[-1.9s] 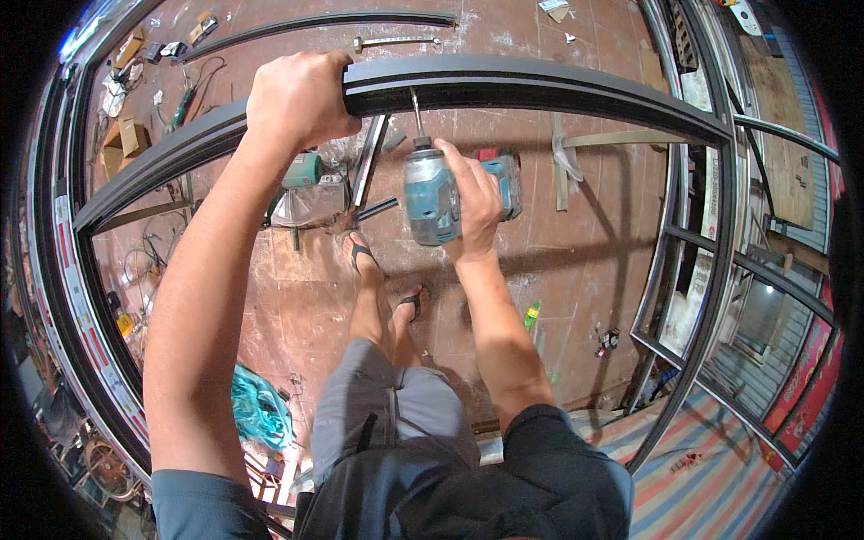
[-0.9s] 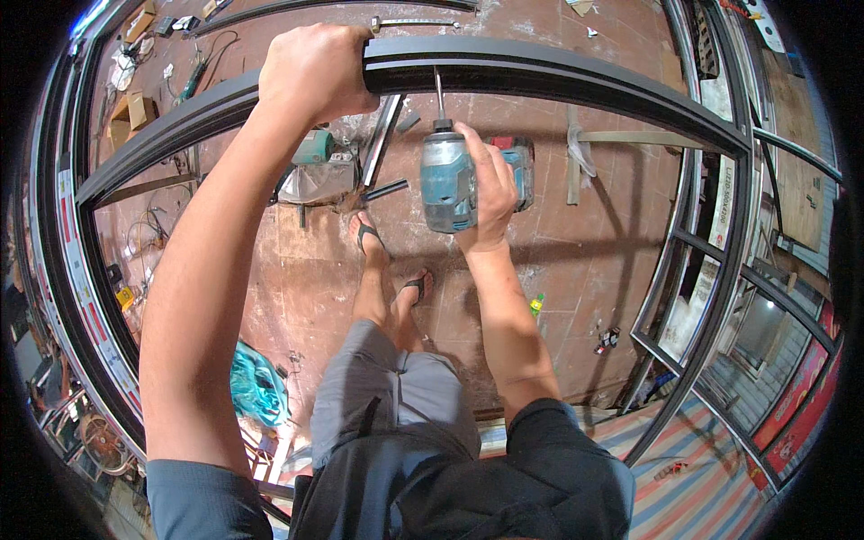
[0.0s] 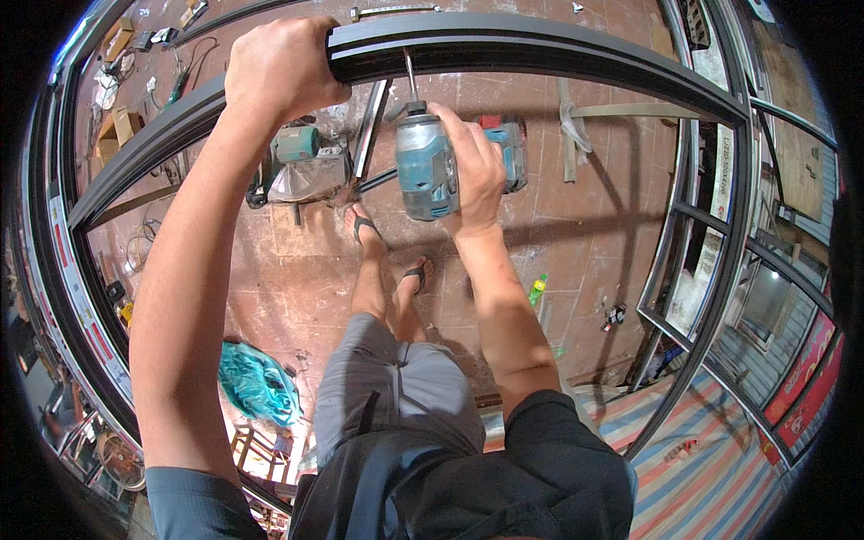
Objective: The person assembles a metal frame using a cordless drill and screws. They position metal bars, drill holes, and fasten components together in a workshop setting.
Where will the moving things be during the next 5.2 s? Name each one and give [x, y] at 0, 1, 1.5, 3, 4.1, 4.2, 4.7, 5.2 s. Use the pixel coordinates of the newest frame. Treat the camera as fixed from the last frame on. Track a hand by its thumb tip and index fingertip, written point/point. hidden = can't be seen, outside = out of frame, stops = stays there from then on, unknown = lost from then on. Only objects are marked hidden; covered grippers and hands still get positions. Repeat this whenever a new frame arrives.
teal cordless drill: [433, 163] [434, 172] [429, 164] [439, 216] [416, 187] [415, 187] [414, 196] [411, 188]
right hand: [430, 149]/[435, 105] [439, 151]/[435, 113] [435, 141]/[430, 102] [417, 199]/[439, 160] [405, 172]/[420, 131] [404, 172]/[419, 131] [405, 181]/[421, 139] [401, 173]/[419, 132]

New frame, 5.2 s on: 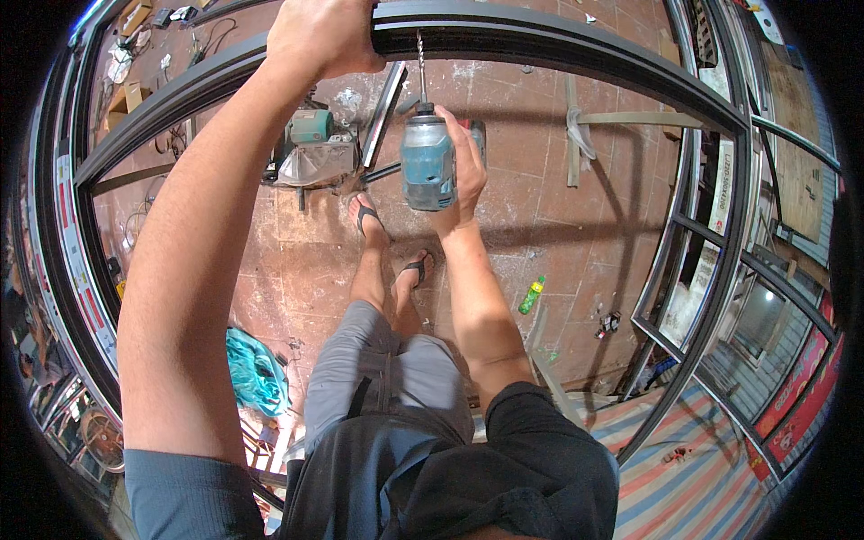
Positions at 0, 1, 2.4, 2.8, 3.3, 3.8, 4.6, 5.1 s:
teal cordless drill: [431, 161] [435, 160] [437, 141] stops
right hand: [422, 146]/[442, 109] [418, 145]/[437, 109] [423, 129]/[445, 89] [422, 130]/[444, 92] [426, 129]/[445, 87] [423, 135]/[442, 92] [423, 130]/[442, 88] [425, 129]/[442, 84]

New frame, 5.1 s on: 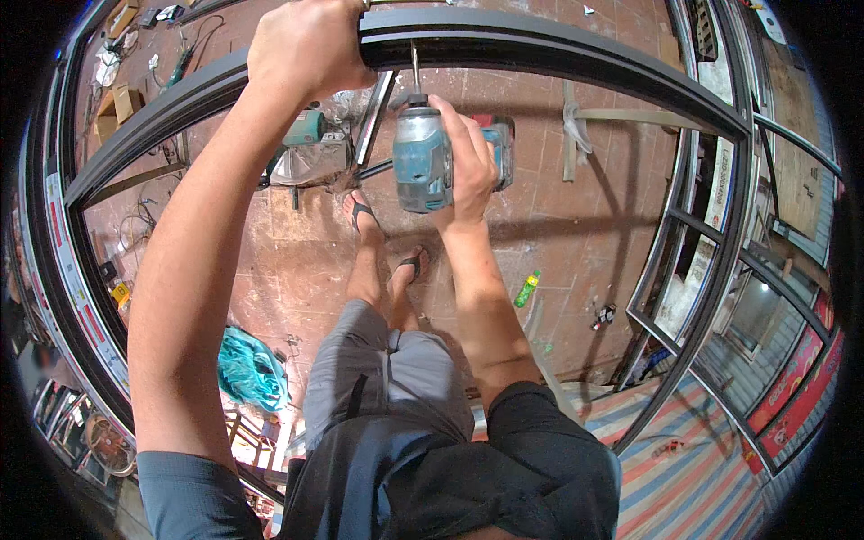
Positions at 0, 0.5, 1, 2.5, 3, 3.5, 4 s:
teal cordless drill: [429, 158] [429, 157] [434, 154] [433, 120] [435, 214] [497, 383] [418, 415]
left hand: [358, 65]/[361, 17] [356, 64]/[359, 15] [357, 66]/[357, 19] [357, 73]/[348, 34] [353, 69]/[354, 19] [362, 52]/[346, 3] [541, 226]/[601, 204]
right hand: [420, 145]/[438, 98] [424, 140]/[435, 97] [431, 136]/[438, 97] [445, 101]/[440, 67] [416, 210]/[434, 164] [488, 385]/[511, 366] [415, 406]/[421, 412]

